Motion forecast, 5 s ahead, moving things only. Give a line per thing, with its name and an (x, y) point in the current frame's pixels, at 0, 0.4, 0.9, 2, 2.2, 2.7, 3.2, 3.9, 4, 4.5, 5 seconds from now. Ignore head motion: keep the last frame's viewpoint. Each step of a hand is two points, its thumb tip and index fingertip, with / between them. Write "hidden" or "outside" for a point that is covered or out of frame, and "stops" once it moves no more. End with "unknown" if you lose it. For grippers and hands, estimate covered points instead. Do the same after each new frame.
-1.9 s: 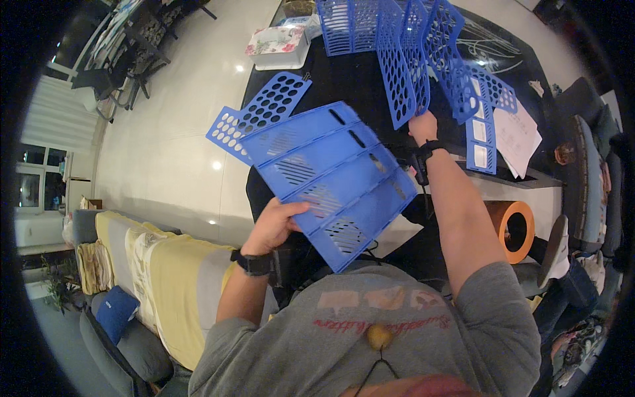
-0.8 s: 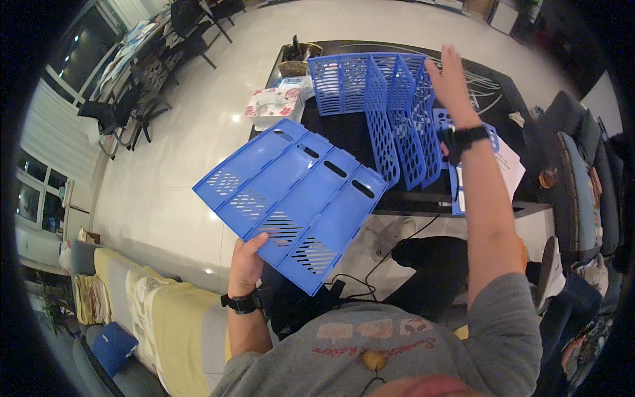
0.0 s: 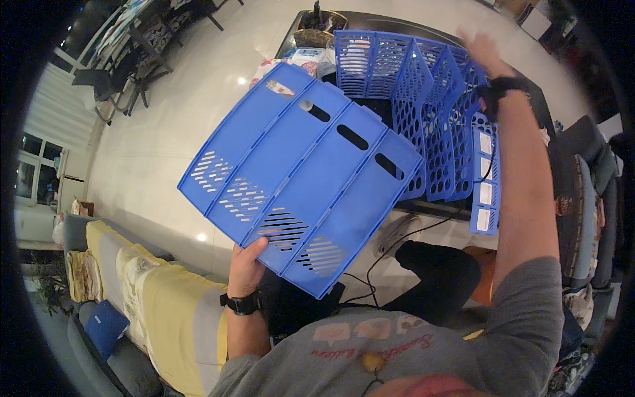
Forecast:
blue slotted plastic base panel: (300, 175) (298, 177) (288, 178) (305, 199) (314, 199) (262, 189) (372, 210) (387, 240) (405, 247) (530, 185) (556, 172)
blue file rack with attached dividers: (419, 94) (419, 95) (418, 87) (414, 87) (413, 89) (416, 94) (411, 76) (419, 94) stops
left hand: (262, 239)/(264, 218) (262, 238)/(265, 217) (279, 233)/(284, 219) (320, 241)/(326, 231) (330, 240)/(335, 229) (304, 246)/(302, 232) (321, 250)/(326, 227) (322, 257)/(343, 240) (329, 256)/(354, 238) (450, 261)/(460, 227) (296, 199)/(295, 182)
right hand: (453, 42)/(470, 37) (467, 57)/(474, 50) (446, 168)/(459, 156) (471, 136)/(471, 147) (470, 133)/(471, 144) (458, 152)/(460, 159) (457, 164)/(459, 164) (480, 238)/(464, 217) (497, 244)/(482, 216) (487, 235)/(479, 212) (536, 215)/(536, 213)

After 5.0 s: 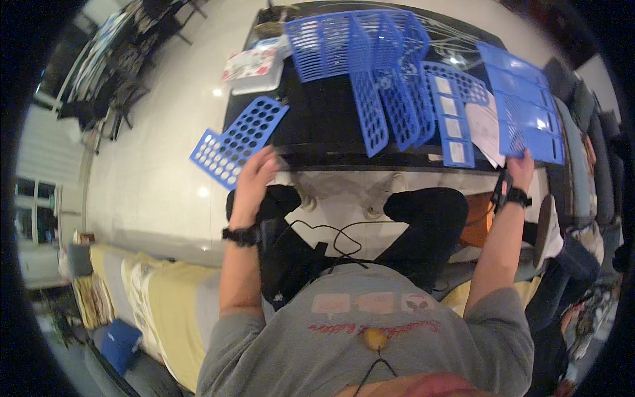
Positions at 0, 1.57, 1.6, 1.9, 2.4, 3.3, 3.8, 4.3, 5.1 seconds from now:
blue slotted plastic base panel: (524, 104) (508, 120) stops
blue L-shaped perforated divider: (461, 85) (461, 85) (461, 85) (444, 74) (454, 50) (459, 81) stops
blue plastic strip with white labels: (451, 119) (468, 101) (468, 102) (472, 113) stops
left hand: (272, 161)/(270, 148) (238, 179)/(238, 174) (238, 179)/(239, 174) (238, 179)/(239, 174) (238, 179)/(240, 175) (242, 176)/(244, 171) (247, 173)/(247, 167) (315, 158)/(294, 129) (354, 170)/(352, 139)
right hand: (515, 149)/(515, 148) (448, 116)/(449, 110) (445, 117)/(447, 112) (427, 123)/(433, 106) (434, 100)/(443, 86) (417, 144)/(416, 124) (441, 106)/(438, 107) (445, 111)/(443, 106) (416, 147)/(419, 141)

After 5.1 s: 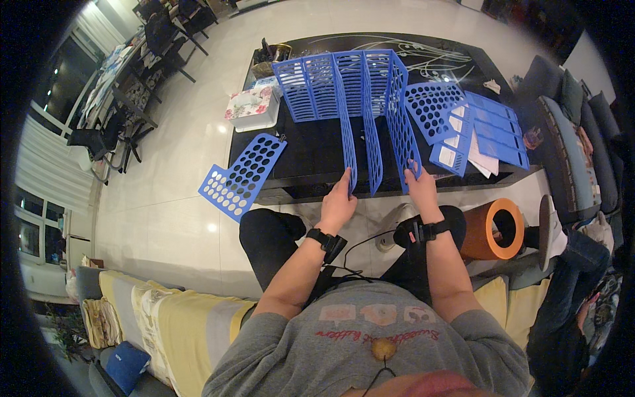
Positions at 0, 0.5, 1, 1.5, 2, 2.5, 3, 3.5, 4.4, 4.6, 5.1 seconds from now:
blue slotted plastic base panel: (497, 129) (497, 129) (497, 129) (497, 129) (497, 129) (497, 129) (497, 129) (497, 133) (547, 140) (529, 131) (499, 109)
blue file rack with attached dividers: (355, 101) (362, 106) (366, 111) (369, 125) (367, 126) (355, 125) stops
left hand: (350, 196)/(346, 168) (338, 152)/(337, 133) (334, 72)/(331, 72) (340, 89)/(333, 85) (342, 122)/(325, 96) (326, 156)/(307, 131) (327, 188)/(315, 161) (328, 195)/(320, 170) (339, 200)/(336, 174) (339, 194)/(335, 164) (327, 176)/(307, 138)
right hand: (407, 169)/(409, 163) (437, 139)/(439, 144) (431, 90)/(426, 84) (436, 100)/(434, 102) (425, 114)/(427, 111) (486, 153)/(488, 149) (508, 162)/(505, 164) (501, 162)/(501, 166) (544, 203)/(551, 198) (535, 211)/(545, 202) (532, 212)/(542, 200)

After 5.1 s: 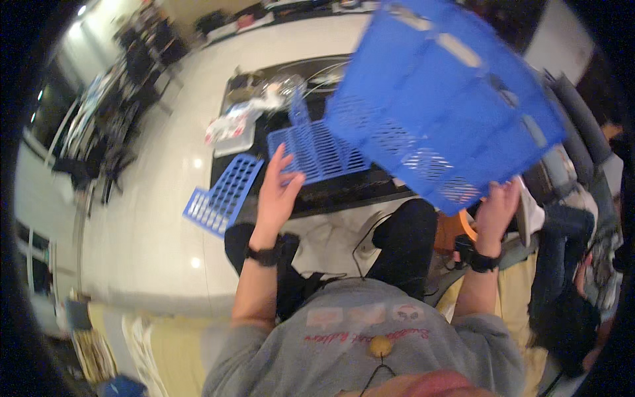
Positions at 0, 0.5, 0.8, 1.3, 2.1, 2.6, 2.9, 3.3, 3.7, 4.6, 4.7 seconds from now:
blue slotted plastic base panel: (444, 99) (504, 80) (457, 96) (418, 101) (406, 112) stops
blue file rack with attached dividers: (319, 147) (319, 147) (319, 147) (319, 147) (324, 143) (336, 138) (337, 137) (330, 153) (323, 164) (301, 174) (299, 169)
blue L-shaped perforated divider: (397, 112) (397, 112) (397, 112) (397, 112) (390, 108) (388, 49) (374, 45) (400, 71) (327, 95) (381, 139) (376, 138)
left hand: (301, 178)/(281, 147) (300, 186)/(283, 159) (299, 196)/(290, 176) (294, 199)/(288, 188) (279, 189)/(278, 197) (283, 160)/(293, 162) (295, 163)/(294, 153) (302, 185)/(295, 172) (300, 192)/(292, 178) (266, 203)/(263, 183) (264, 199)/(261, 180)
right hand: (494, 183)/(501, 170) (530, 143)/(526, 134) (479, 136)/(483, 133) (430, 134)/(428, 136) (423, 118)/(423, 117) (438, 80)/(429, 74) (422, 101)/(423, 88) (436, 130)/(439, 118) (395, 140)/(396, 126) (432, 55)/(416, 46) (432, 55)/(416, 45)

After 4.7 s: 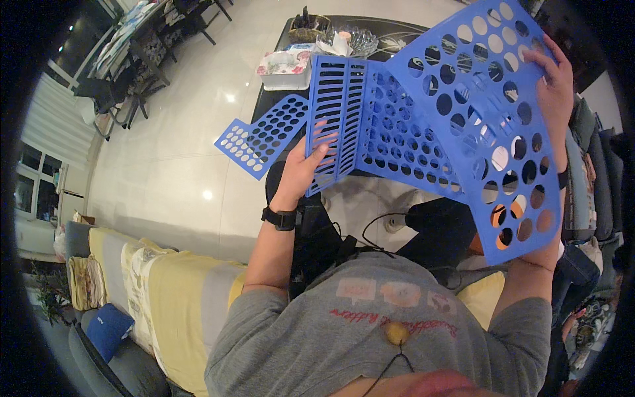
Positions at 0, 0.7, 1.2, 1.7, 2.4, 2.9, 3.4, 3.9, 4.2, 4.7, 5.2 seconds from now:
blue file rack with attached dividers: (375, 124) (379, 93) (372, 92) (369, 101) (398, 120) (404, 121) (405, 121) (396, 119) (400, 122) (388, 98) (382, 101)
blue L-shaped perforated divider: (486, 124) (442, 148) (436, 133) (418, 110) (498, 94) (496, 100) (497, 104) (480, 106) (489, 106) (423, 130) (417, 138)
left hand: (325, 145)/(325, 124) (356, 134)/(358, 115) (358, 123)/(351, 120) (349, 133)/(345, 134) (358, 144)/(343, 121) (361, 144)/(353, 123) (362, 143)/(354, 121) (359, 134)/(351, 112) (362, 135)/(354, 113) (339, 116)/(330, 99) (333, 111)/(324, 97)
right hand: (537, 67)/(527, 52) (480, 101)/(470, 92) (468, 81)/(472, 57) (382, 170)/(380, 140) (413, 60)/(410, 52) (405, 65)/(403, 59) (400, 76)/(403, 68) (388, 96)/(389, 92) (396, 95)/(395, 93) (368, 149)/(369, 144) (369, 152)/(369, 146)

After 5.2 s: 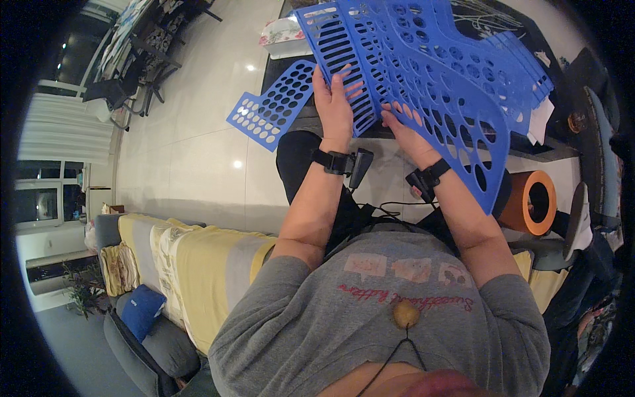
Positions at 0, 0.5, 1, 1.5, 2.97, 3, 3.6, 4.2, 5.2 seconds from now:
blue file rack with attached dividers: (389, 60) (411, 52) (418, 46) (417, 55) (424, 53) stops
blue L-shaped perforated divider: (273, 104) (273, 104) (273, 104) (278, 104) (297, 123) (298, 121) (296, 79) (348, 26) (423, 25)
blue L-shaped perforated divider: (437, 99) (431, 77) (392, 48) (415, 58) (388, 58) (388, 58) (388, 58) (388, 58) hidden
left hand: (337, 75)/(326, 61) (339, 73)/(328, 60) (364, 83)/(354, 74) (252, 119)/(239, 122) (242, 159)/(244, 155) (243, 157)/(245, 154) (294, 128)/(303, 123) (359, 75)/(367, 68) (355, 97)/(359, 100)
right hand: (386, 116)/(386, 108) (390, 110)/(389, 106) (405, 93)/(409, 95) (409, 98)/(417, 101) (369, 98)/(377, 107) (372, 95)/(381, 106) (397, 83)/(394, 94) (479, 91)/(485, 93) (395, 74)/(393, 71)

